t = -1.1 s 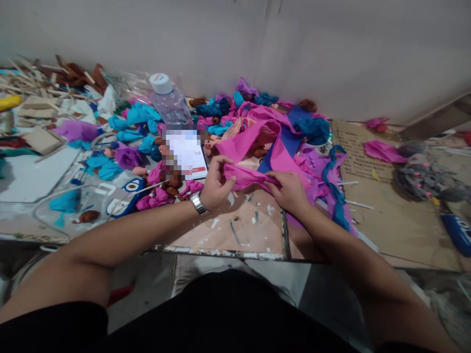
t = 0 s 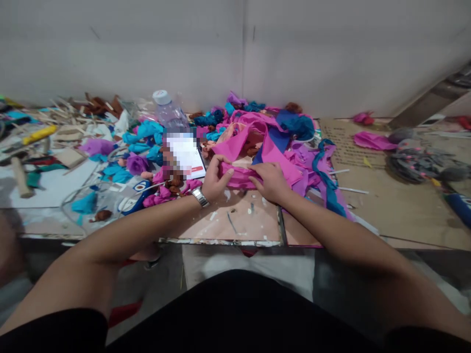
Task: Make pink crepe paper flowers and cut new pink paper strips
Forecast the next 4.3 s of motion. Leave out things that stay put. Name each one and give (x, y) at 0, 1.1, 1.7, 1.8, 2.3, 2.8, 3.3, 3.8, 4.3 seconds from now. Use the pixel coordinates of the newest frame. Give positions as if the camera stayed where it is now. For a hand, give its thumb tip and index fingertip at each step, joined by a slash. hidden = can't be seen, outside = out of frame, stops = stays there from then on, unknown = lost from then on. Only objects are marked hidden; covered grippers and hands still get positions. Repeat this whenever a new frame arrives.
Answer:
left hand: (232, 169)/(229, 162) (246, 174)/(239, 167) (244, 173)/(235, 167) (244, 174)/(236, 167) (242, 174)/(235, 168) (245, 173)/(235, 167) (246, 176)/(237, 171) (245, 172)/(236, 167) (246, 173)/(237, 166)
right hand: (249, 176)/(246, 168) (250, 173)/(247, 169) (248, 175)/(246, 172) (248, 175)/(246, 173) (246, 176)/(245, 172) (246, 175)/(244, 172) (248, 176)/(248, 177) (248, 177)/(248, 174) (247, 174)/(244, 172)

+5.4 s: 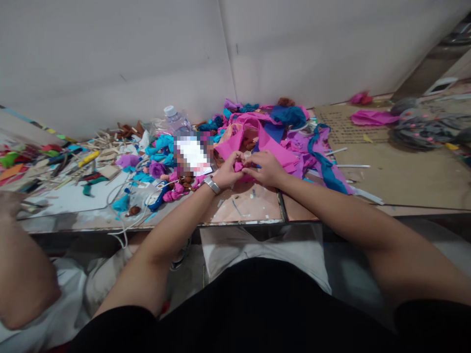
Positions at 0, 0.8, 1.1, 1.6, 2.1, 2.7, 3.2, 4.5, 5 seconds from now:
right hand: (242, 170)/(243, 167) (245, 169)/(242, 163) (248, 167)/(241, 157) (251, 165)/(245, 159) (246, 167)/(245, 162) (246, 162)/(248, 158) (247, 162)/(250, 158) (247, 167)/(242, 156) (248, 166)/(242, 156)

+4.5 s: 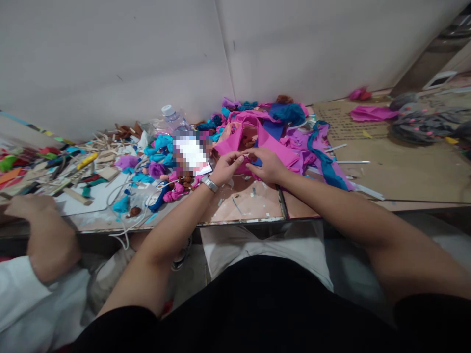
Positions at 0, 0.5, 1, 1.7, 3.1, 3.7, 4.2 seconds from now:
left hand: (246, 158)/(246, 161) (243, 157)/(246, 157) (247, 160)/(245, 158) (243, 156)/(242, 151) (246, 159)/(246, 158) (248, 165)/(243, 156) (241, 154)/(236, 161)
right hand: (246, 166)/(242, 155) (248, 165)/(241, 155) (248, 165)/(242, 159) (245, 167)/(242, 153) (248, 163)/(250, 167) (247, 161)/(244, 157) (250, 155)/(250, 151)

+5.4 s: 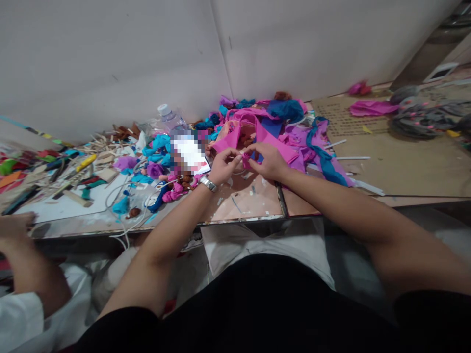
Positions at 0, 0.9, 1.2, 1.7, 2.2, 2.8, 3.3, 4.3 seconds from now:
left hand: (244, 156)/(241, 158) (243, 157)/(240, 152) (239, 153)/(236, 150) (243, 156)/(243, 153) (244, 158)/(239, 155) (244, 159)/(239, 156) (248, 165)/(241, 160) (243, 158)/(239, 155)

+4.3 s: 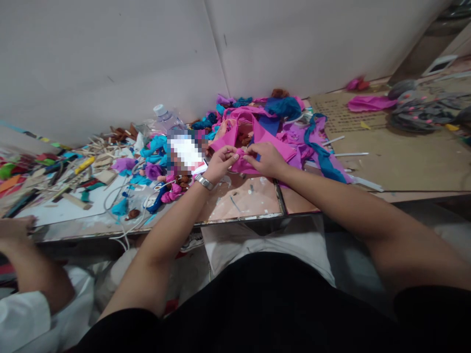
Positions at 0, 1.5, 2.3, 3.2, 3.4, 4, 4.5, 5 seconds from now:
left hand: (240, 157)/(237, 154) (236, 152)/(235, 152) (242, 157)/(240, 154) (237, 154)/(230, 154) (235, 154)/(230, 153) (238, 158)/(236, 157) (243, 163)/(246, 160) (239, 156)/(239, 156)

